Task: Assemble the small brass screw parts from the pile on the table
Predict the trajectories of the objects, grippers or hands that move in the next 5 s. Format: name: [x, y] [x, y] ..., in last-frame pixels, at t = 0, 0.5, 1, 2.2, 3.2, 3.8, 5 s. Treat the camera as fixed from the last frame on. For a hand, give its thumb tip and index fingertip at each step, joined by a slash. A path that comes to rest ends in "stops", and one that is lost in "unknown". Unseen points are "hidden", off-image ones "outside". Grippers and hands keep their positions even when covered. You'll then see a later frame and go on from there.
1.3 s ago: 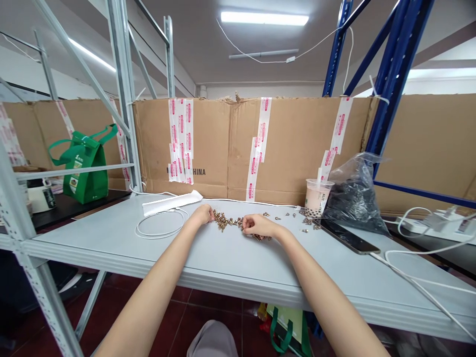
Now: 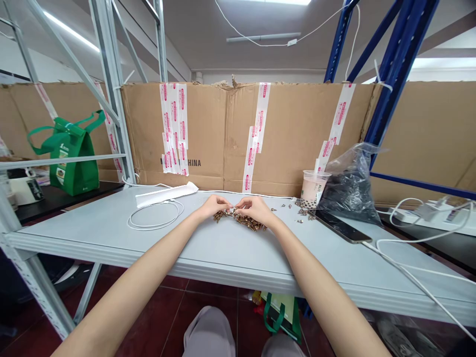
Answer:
small brass screw part: [230, 206] [231, 207] [234, 203] [236, 203] stops
left hand: [234, 207]/[232, 210] [235, 207]/[234, 210] [237, 207]/[235, 205] [237, 205]/[236, 204] [237, 206]/[239, 205] stops
right hand: [238, 211]/[237, 210] [236, 213]/[236, 212] [237, 207]/[237, 206] [238, 203]/[240, 207] [240, 202]/[246, 211] [242, 200]/[247, 212] [239, 205]/[245, 213]

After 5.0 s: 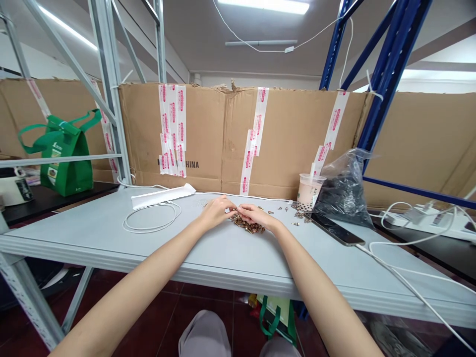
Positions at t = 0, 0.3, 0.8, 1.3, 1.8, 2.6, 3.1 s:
left hand: [237, 211]/[238, 211] [237, 210]/[238, 211] [237, 212]/[238, 212] [229, 206]/[228, 203] [202, 204]/[204, 206] [207, 207]/[209, 210] [207, 207]/[210, 210]
right hand: [237, 208]/[242, 216] [237, 206]/[242, 214] [237, 206]/[242, 216] [254, 204]/[258, 210] [235, 216]/[232, 213] [229, 225]/[224, 227] [230, 223]/[225, 223]

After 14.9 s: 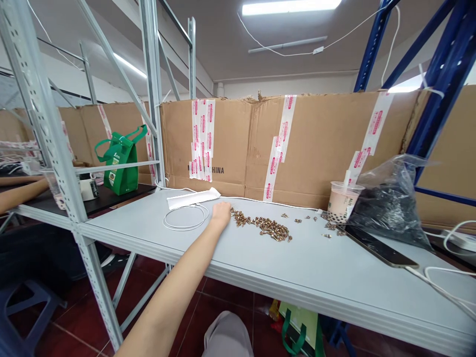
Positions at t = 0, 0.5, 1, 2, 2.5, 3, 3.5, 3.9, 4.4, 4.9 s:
small brass screw part: hidden hidden [237, 201] [252, 209] [257, 206] stops
left hand: [227, 211]/[228, 211] [228, 209]/[228, 210] [238, 201]/[237, 204] [255, 209]/[253, 212] [257, 210]/[258, 209] stops

